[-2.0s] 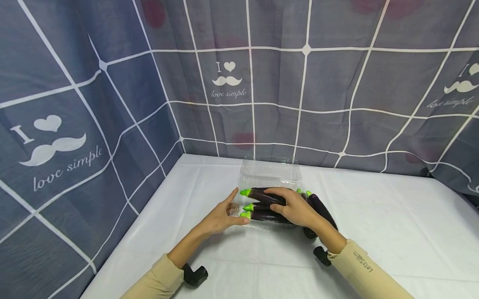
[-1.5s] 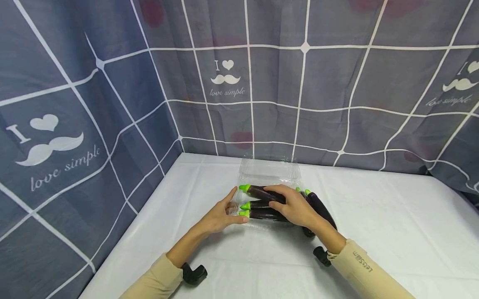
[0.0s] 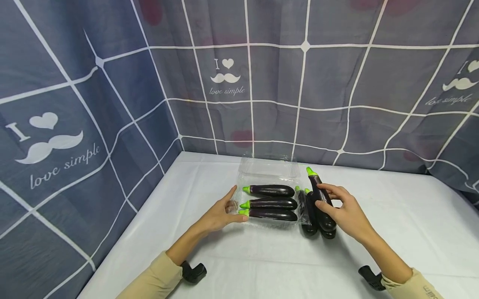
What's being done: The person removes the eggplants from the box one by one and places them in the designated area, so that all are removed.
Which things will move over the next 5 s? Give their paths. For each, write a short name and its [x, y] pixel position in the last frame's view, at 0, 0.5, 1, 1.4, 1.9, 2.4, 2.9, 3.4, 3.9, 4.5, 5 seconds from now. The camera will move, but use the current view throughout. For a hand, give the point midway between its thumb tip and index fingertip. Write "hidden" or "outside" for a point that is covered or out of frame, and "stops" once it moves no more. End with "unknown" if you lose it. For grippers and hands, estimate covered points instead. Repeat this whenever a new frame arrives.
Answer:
dark purple eggplant with green stem: [321, 202] [345, 209] [347, 214] [347, 215] [342, 221] [342, 220] stops
right hand: [316, 194] [338, 201] [342, 207] [342, 210] [339, 212] [339, 213] [338, 213] [341, 210] [335, 203] [306, 199] [283, 200]

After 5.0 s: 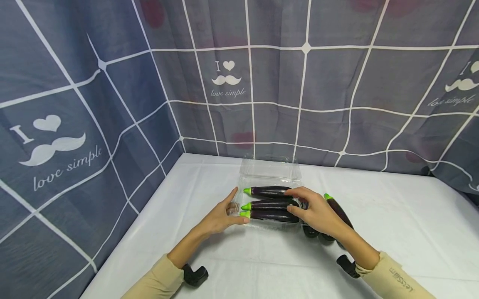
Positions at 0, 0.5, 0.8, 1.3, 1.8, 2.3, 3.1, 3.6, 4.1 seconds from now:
dark purple eggplant with green stem: [270, 205] [270, 205] [268, 205] [269, 204] [269, 201] [274, 191] [277, 188] [283, 182] [285, 183]
right hand: [284, 202] [267, 201] [267, 202] [268, 203] [267, 200] [272, 191] [274, 188] [278, 185] [280, 184]

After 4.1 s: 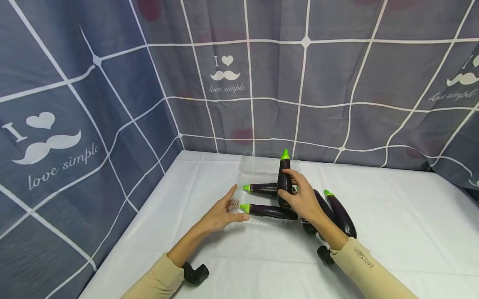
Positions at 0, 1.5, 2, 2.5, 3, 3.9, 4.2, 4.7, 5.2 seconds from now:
dark purple eggplant with green stem: [284, 180] [340, 196] [365, 210] [369, 217] [365, 216] [359, 216] [360, 221] stops
right hand: [280, 181] [334, 195] [359, 209] [363, 218] [360, 214] [360, 214] [360, 215] [361, 214] [357, 209]

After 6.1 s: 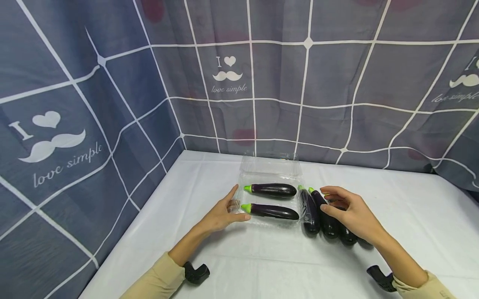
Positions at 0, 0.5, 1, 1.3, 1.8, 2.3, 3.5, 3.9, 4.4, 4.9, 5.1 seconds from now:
dark purple eggplant with green stem: [271, 212] [271, 212] [271, 212] [271, 212] [269, 211] [270, 207] [270, 207] [270, 205] [272, 196] [282, 185] [285, 186]
right hand: [320, 199] [291, 198] [268, 201] [265, 201] [263, 207] [263, 205] [264, 210] [263, 207] [267, 194] [279, 184] [283, 183]

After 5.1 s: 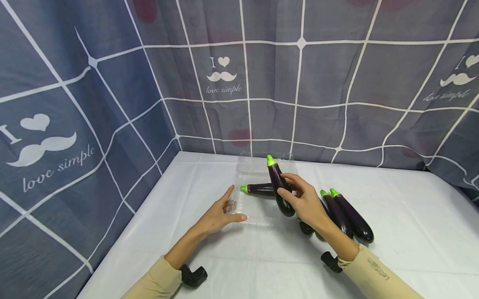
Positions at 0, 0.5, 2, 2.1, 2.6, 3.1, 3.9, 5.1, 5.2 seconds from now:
dark purple eggplant with green stem: [281, 186] [295, 189] [378, 211] [379, 211] [378, 215] [376, 219] stops
right hand: [278, 183] [291, 187] [374, 203] [375, 204] [372, 213] [370, 215] [372, 216] stops

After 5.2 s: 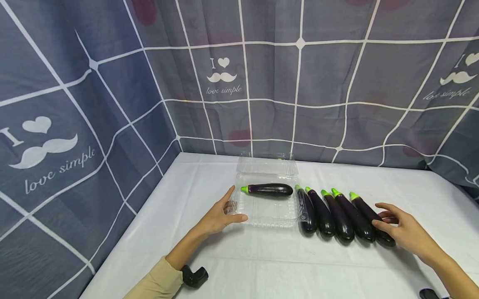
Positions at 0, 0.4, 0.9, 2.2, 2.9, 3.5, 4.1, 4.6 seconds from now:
right hand: [375, 215] [376, 215] [379, 212] [325, 188] [283, 183] [266, 181] [262, 190] [260, 198]

